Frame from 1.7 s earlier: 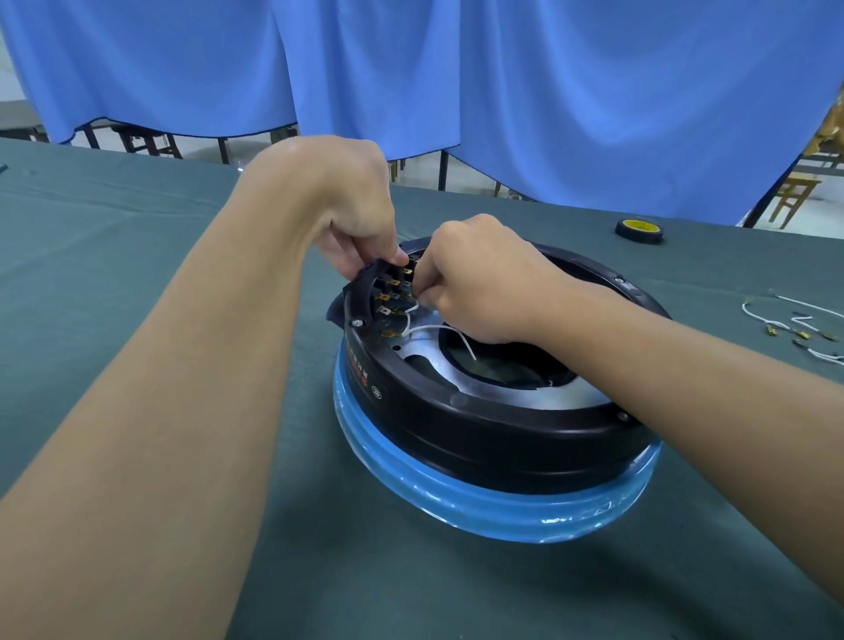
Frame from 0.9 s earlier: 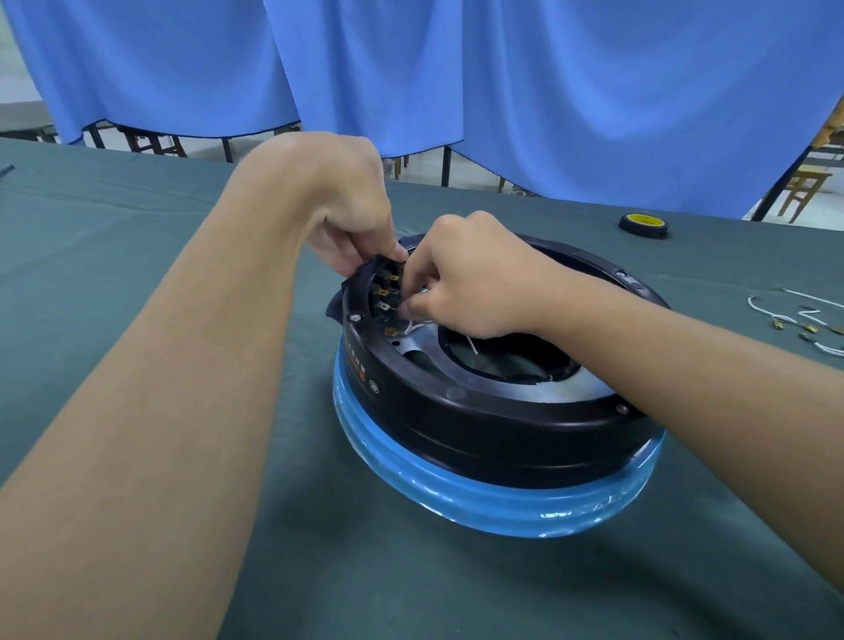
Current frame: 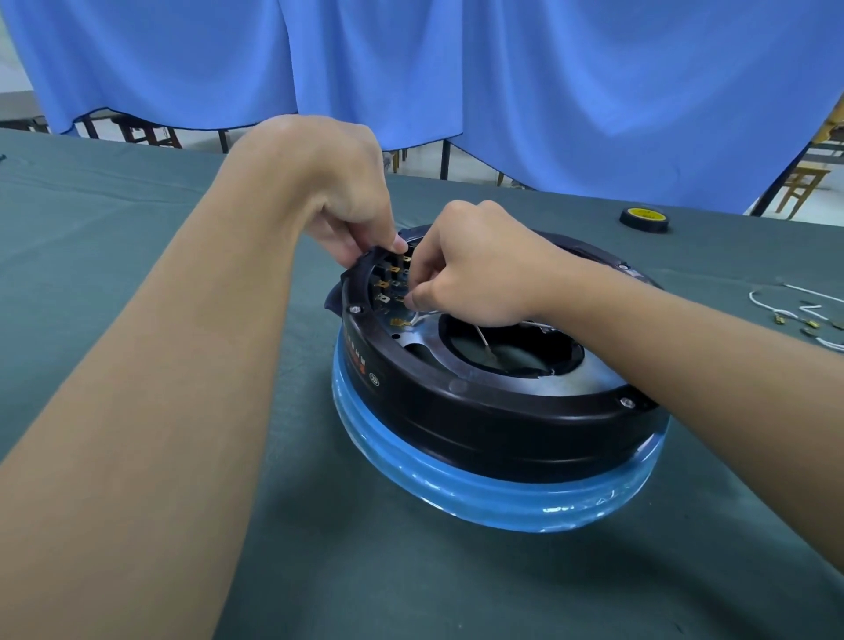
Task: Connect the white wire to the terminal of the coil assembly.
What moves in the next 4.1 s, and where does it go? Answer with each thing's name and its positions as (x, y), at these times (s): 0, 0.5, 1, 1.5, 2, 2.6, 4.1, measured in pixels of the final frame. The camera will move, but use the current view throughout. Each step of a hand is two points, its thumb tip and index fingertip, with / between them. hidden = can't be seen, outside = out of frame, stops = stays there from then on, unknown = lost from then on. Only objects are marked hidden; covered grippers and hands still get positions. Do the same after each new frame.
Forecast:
right hand: (412, 292)/(412, 309) (421, 288)/(415, 305) (418, 283)/(422, 300) (421, 281)/(427, 294) (416, 280)/(425, 287) (407, 289)/(407, 296) (431, 262)/(436, 276)

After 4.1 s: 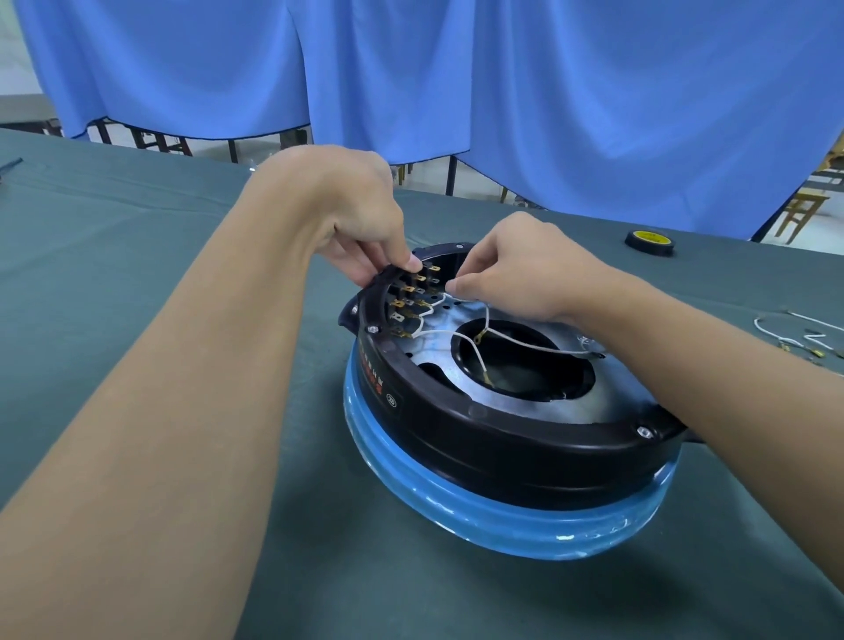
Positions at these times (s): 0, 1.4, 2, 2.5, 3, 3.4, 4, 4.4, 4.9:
white wire with brass connectors: (435, 330) hidden (459, 356) (455, 358) hidden hidden hidden hidden hidden
left hand: (412, 270)/(400, 265) (411, 265)/(403, 270) (419, 269)/(404, 269) (416, 268)/(404, 269) (412, 267)/(403, 270) (397, 274)/(396, 280) (397, 281)/(398, 280) (394, 279)/(402, 278) (406, 278)/(412, 274)
right hand: (444, 280)/(448, 295) (395, 331)/(395, 329) (407, 337)/(403, 337) (415, 331)/(415, 347) (419, 324)/(410, 344) (419, 325)/(408, 344) (410, 322)/(409, 340) (418, 324)/(409, 345) (405, 327)/(401, 336)

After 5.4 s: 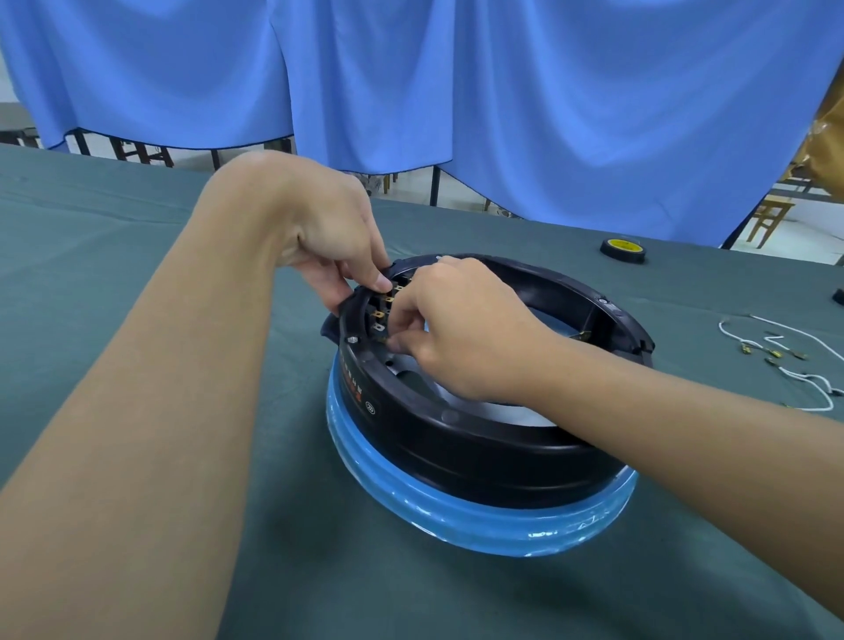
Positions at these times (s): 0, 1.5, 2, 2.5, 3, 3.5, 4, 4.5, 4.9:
white wire with brass connectors: (807, 379) (807, 379) (807, 379) (807, 379) (801, 377) (762, 323) (701, 378) (703, 323) (654, 338)
left hand: (376, 292)/(388, 288) (395, 275)/(383, 273) (523, 258)/(484, 232) (663, 339)/(620, 288) (631, 334)/(631, 297) (631, 317)/(604, 293) (608, 321)/(603, 297) (695, 274)/(675, 292) (675, 341)/(677, 313)
right hand: (386, 332)/(388, 347) (423, 301)/(434, 301) (592, 243)/(580, 257) outside/(781, 370) (821, 383)/(785, 380) (773, 344)/(774, 329) (730, 383)/(705, 380) (745, 335)/(718, 334) (703, 351)/(671, 351)

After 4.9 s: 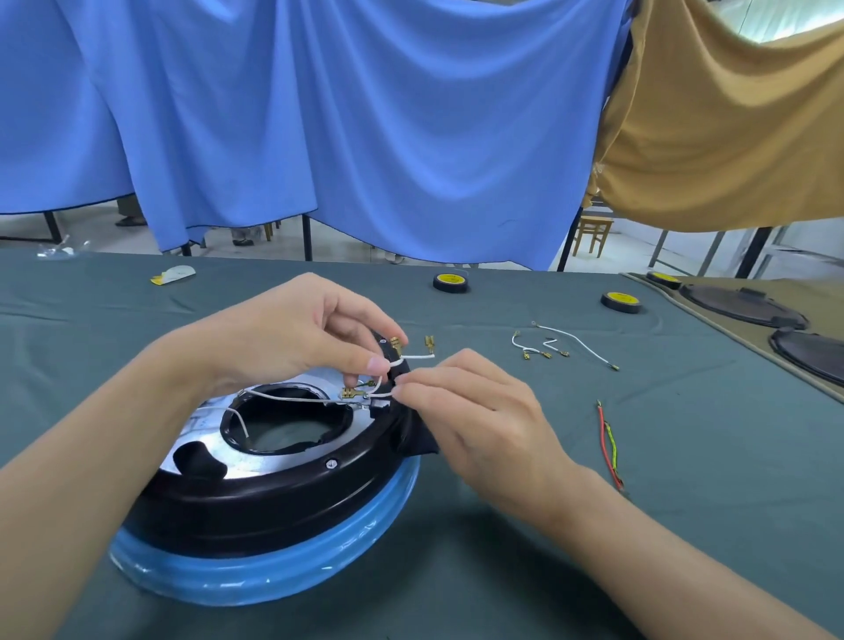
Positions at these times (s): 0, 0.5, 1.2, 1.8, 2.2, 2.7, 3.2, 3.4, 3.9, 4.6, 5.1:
white wire with brass connectors: (386, 373) (361, 338) (322, 301) (251, 314) (164, 357) (226, 400) (244, 377) (250, 374) (243, 375) (249, 374) (252, 370)
left hand: (393, 375)/(405, 349) (362, 316)/(357, 296) (325, 283)/(315, 259) (248, 296)/(223, 315) (177, 339)/(166, 354) (213, 341)/(182, 346) (212, 340)/(185, 344) (213, 337)/(190, 341) stops
right hand: (425, 377)/(405, 381) (416, 384)/(416, 380) (326, 231)/(333, 249) (252, 258)/(266, 270) (183, 311)/(177, 311) (234, 347)/(237, 352) (236, 360)/(249, 362) (247, 366)/(255, 365) (242, 360)/(240, 365) (242, 354)/(232, 365) (236, 357)/(238, 361)

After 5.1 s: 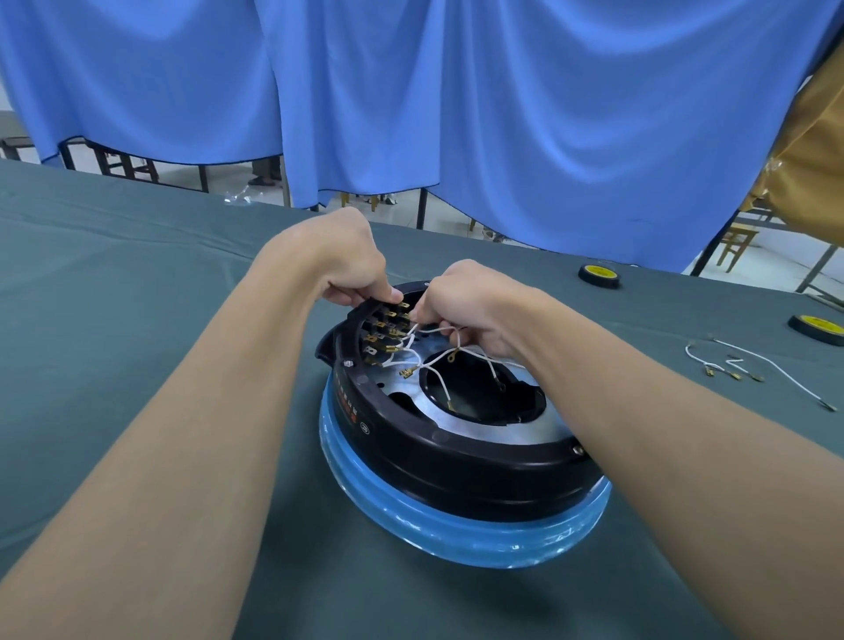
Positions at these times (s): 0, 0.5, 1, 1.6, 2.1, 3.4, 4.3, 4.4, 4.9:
white wire with brass connectors: (438, 333) (438, 332) (410, 346) (407, 347) (406, 349) (406, 345) stops
right hand: (421, 318)/(417, 322) (417, 321)/(416, 321) (398, 327)/(406, 327) (408, 328)/(397, 331) (398, 332)/(396, 337) (403, 316)/(414, 319) (413, 313)/(414, 315) (409, 314)/(412, 313) (415, 313)/(414, 324)

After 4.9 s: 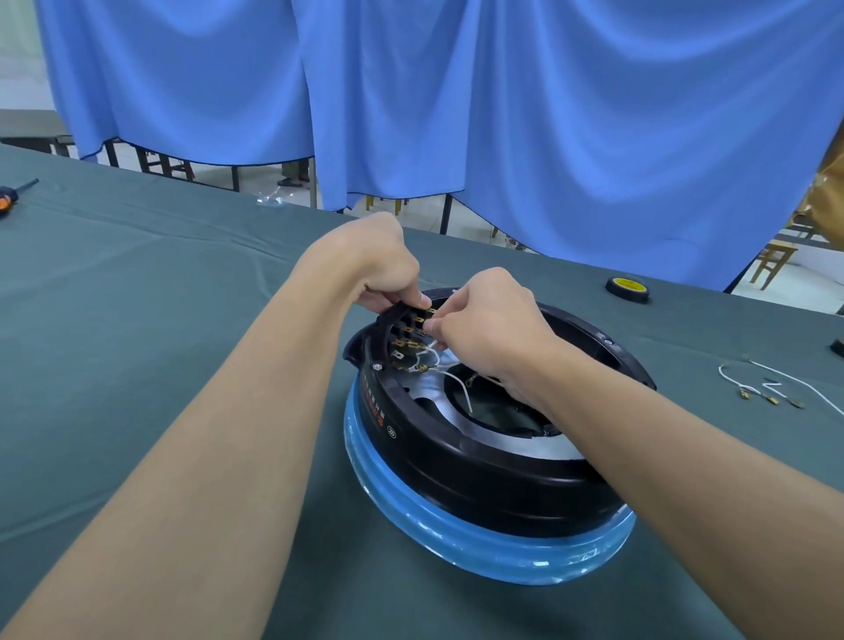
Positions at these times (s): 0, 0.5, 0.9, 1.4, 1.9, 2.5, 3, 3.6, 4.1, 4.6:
left hand: (424, 300)/(406, 298) (428, 300)/(408, 297) (423, 300)/(407, 297) (421, 301)/(401, 294) (399, 305)/(398, 300) (396, 305)/(397, 301) (409, 310)/(401, 305) (404, 305)/(399, 300) (396, 298)/(392, 295) (384, 289)/(391, 306)
right hand: (442, 320)/(441, 330) (453, 325)/(428, 331) (447, 324)/(428, 335) (439, 322)/(425, 335) (427, 316)/(411, 326) (409, 350)/(412, 343) (428, 344)/(413, 355) (428, 341)/(422, 341) (424, 336)/(422, 333) (427, 334)/(420, 332)

